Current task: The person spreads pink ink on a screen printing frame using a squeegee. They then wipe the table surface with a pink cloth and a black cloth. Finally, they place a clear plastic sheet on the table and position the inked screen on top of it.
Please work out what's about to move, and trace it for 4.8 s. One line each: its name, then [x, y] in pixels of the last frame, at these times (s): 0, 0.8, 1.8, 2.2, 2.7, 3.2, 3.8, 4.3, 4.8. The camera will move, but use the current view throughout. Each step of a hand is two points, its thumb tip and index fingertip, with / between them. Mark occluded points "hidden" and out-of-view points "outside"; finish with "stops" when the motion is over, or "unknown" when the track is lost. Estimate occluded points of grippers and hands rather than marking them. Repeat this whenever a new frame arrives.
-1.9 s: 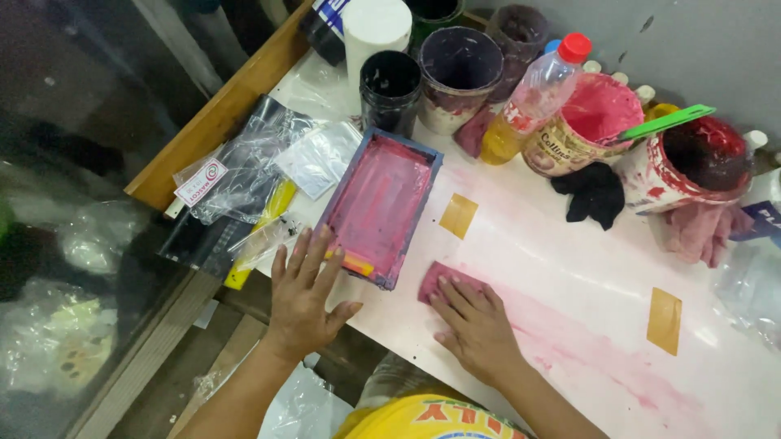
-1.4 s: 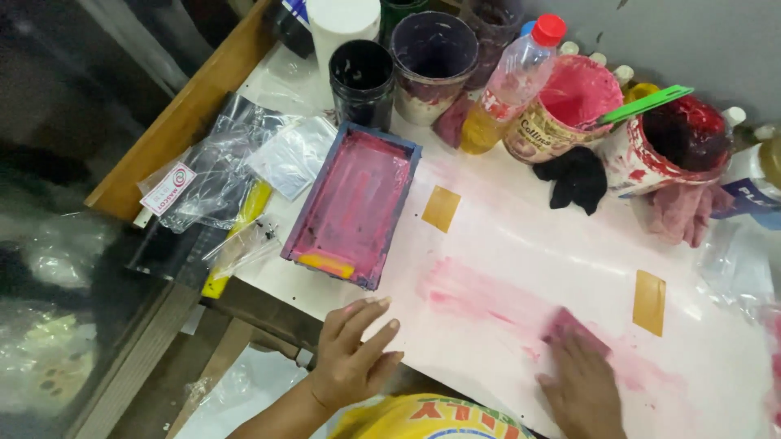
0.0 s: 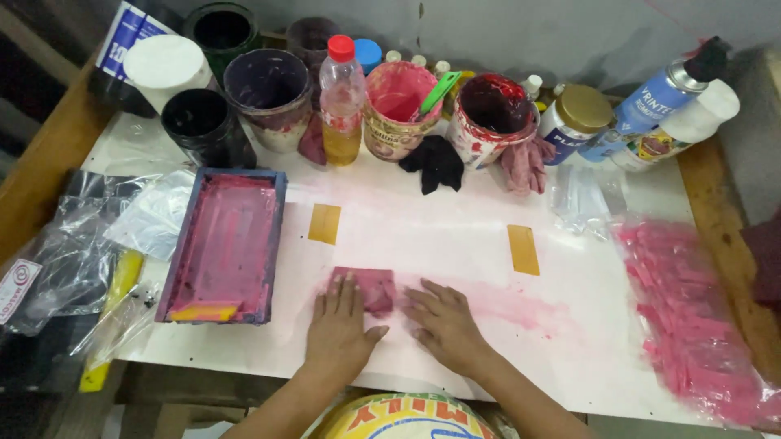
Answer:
pink cloth: [365, 290] [432, 286] [400, 323] [469, 323] [440, 314] [350, 305] [334, 193] [308, 181] [308, 181]
black cloth: [434, 162] [434, 162] [434, 162] [434, 162] [434, 162] [434, 162] [434, 162] [444, 160] [411, 242]
left hand: [384, 327]/[357, 285] [445, 349]/[435, 288] [372, 333]/[363, 287] [360, 336]/[352, 283] [337, 358]/[331, 298] [340, 362]/[319, 299] [383, 331]/[354, 278] [378, 330]/[352, 277] [377, 326]/[354, 279]
right hand: [416, 329]/[400, 306] [574, 332]/[567, 319] [409, 383]/[399, 330] [472, 384]/[464, 333] [454, 366]/[440, 323] [363, 350]/[339, 324] [327, 227]/[334, 202] [395, 187]/[402, 161] [402, 268]/[415, 275]

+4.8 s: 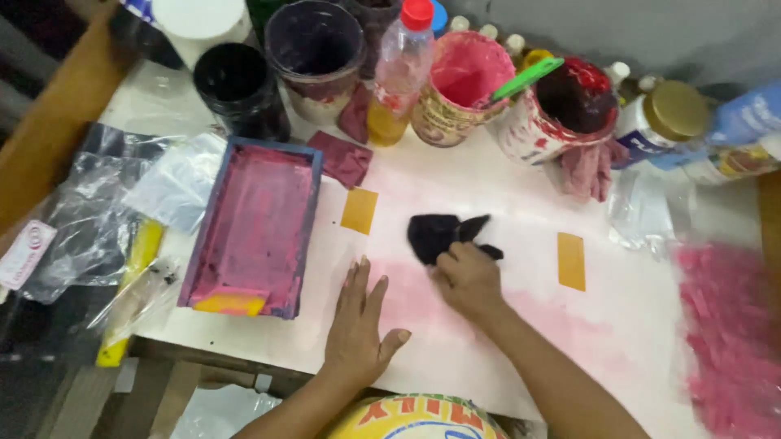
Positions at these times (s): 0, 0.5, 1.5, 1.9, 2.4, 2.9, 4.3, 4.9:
black cloth: [447, 238] [593, 301] [434, 290] [468, 288] [367, 308] [518, 315] [413, 281] [422, 301]
left hand: [407, 333]/[385, 277] [405, 331]/[388, 281] [425, 342]/[405, 278] [480, 342]/[479, 292] [404, 356]/[365, 304] [521, 352]/[523, 303] [389, 318]/[377, 279] [411, 293]/[401, 299]
right hand: [434, 265]/[447, 274] [562, 332]/[583, 303] [422, 320]/[428, 271] [554, 326]/[557, 318] [580, 347]/[563, 337] [548, 323]/[552, 297] [414, 295]/[415, 257] [420, 274]/[437, 294]

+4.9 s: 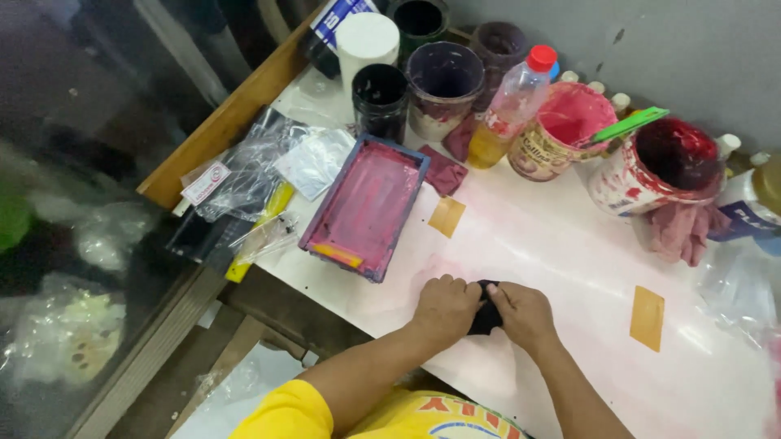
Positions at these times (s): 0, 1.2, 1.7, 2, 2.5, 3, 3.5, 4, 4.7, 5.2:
blue screen printing frame with pink ink: [366, 207] [366, 212] [362, 211] [363, 210] [412, 241] [391, 234] [421, 223] [448, 253] [464, 273] [427, 227]
small yellow squeegee: [337, 255] [337, 255] [337, 255] [337, 255] [337, 255] [337, 255] [426, 294] [473, 271] [478, 184] [478, 184]
black cloth: [486, 307] [468, 255] [468, 255] [468, 255] [468, 255] [468, 250] [479, 233] hidden hidden [491, 246]
left hand: [476, 298]/[466, 301] [321, 203]/[321, 207] [324, 201]/[328, 209] [325, 201]/[329, 204] [371, 243]/[366, 228] [350, 249]/[351, 248] [384, 240]/[386, 239] [411, 264]/[411, 264] [424, 279]/[425, 276] [393, 243]/[391, 240]
right hand: [488, 285]/[499, 310] [409, 256]/[412, 236] [407, 247]/[404, 234] [407, 248]/[405, 235] [473, 278]/[462, 265] [460, 253]/[458, 237] [443, 295]/[445, 288] [496, 267]/[499, 267] [527, 183]/[524, 174] [491, 291]/[494, 275]

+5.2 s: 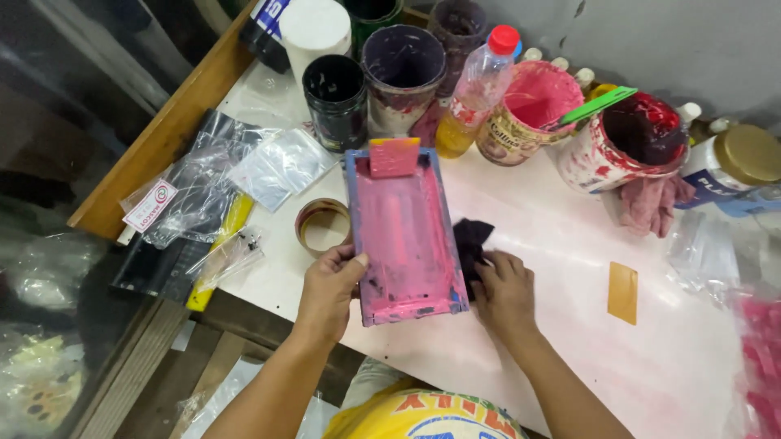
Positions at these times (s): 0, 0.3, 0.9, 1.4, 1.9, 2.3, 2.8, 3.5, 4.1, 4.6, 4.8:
blue screen printing frame with pink ink: [404, 234] [429, 255] [342, 238] [368, 234] [462, 247] [469, 248] [468, 244] [468, 248] [467, 244] [467, 248] [470, 251]
pink cloth: [401, 166] [401, 166] [401, 166] [476, 214] [578, 279] [539, 337] [529, 320] [496, 320] [528, 339] [530, 329] [518, 334]
black cloth: [472, 249] [525, 286] [491, 329] stops
left hand: [369, 254]/[367, 249] [392, 277]/[390, 271] [299, 271]/[300, 260] [329, 263]/[328, 257] [426, 270]/[427, 266] [439, 269]/[440, 268] stops
right hand: [475, 285]/[476, 268] [540, 301]/[534, 271] [455, 211]/[444, 198] [406, 179]/[400, 169] [589, 283]/[588, 273] [551, 335]/[548, 310] [532, 316]/[529, 307] [504, 319]/[495, 323] [549, 322]/[546, 316] [538, 320]/[549, 314] [542, 326]/[534, 310]

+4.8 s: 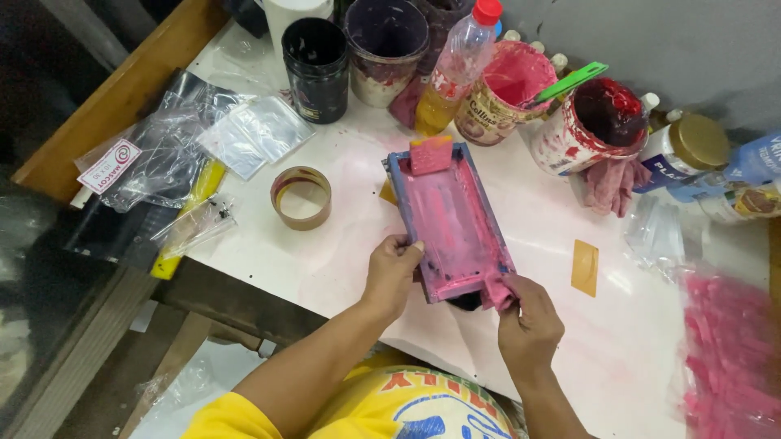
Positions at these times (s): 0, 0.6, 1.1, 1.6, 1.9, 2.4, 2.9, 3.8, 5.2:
blue screen printing frame with pink ink: [449, 223] [453, 219] [450, 218] [431, 215] [437, 214] [442, 215] [446, 215] [450, 216] [452, 220]
pink cloth: [497, 291] [460, 305] [527, 283] [496, 276] [510, 301] [503, 280] [482, 286] [505, 298] [520, 291]
left hand: [419, 241]/[420, 240] [427, 242]/[425, 240] [424, 239]/[422, 238] [405, 238]/[404, 235] [410, 235]/[409, 233] [415, 237]/[415, 235] stops
right hand: [515, 295]/[508, 280] [476, 305]/[467, 295] [529, 281]/[533, 264] [507, 266]/[504, 253] [517, 295]/[532, 286] [517, 287]/[506, 273] [486, 290]/[480, 284] [516, 290]/[508, 278] [538, 282]/[537, 269]

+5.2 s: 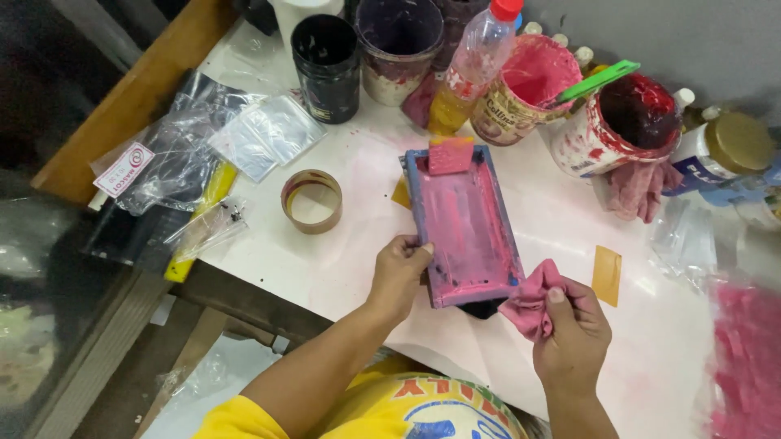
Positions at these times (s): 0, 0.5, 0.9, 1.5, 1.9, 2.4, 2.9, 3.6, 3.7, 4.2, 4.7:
blue screen printing frame with pink ink: [463, 227] [479, 250] [452, 260] [458, 235] [463, 240] [446, 234] [448, 233] [469, 233] [474, 233] [427, 222] [301, 212]
pink cloth: [533, 300] [378, 196] [379, 111] stops
black cloth: [482, 309] [482, 309] [482, 309] [482, 309] [482, 309] [523, 272] [459, 337] [399, 320] [413, 326] [423, 331] [421, 316]
left hand: [429, 243]/[429, 244] [431, 271]/[429, 269] [429, 266]/[429, 264] [423, 249]/[423, 249] [427, 252]/[426, 252] [407, 248]/[407, 243] [405, 244]/[405, 240] [426, 237]/[425, 237] [431, 237]/[429, 237] [380, 232]/[381, 229] [250, 200]/[256, 201]
right hand: [552, 293]/[552, 279] [381, 191]/[377, 181] [390, 120]/[408, 101] [465, 335]/[470, 305] [468, 335]/[474, 308] [512, 306]/[519, 281] [459, 345]/[456, 318] [406, 345]/[400, 301] [430, 354]/[425, 311] [489, 335]/[484, 323] [465, 323]/[459, 317]

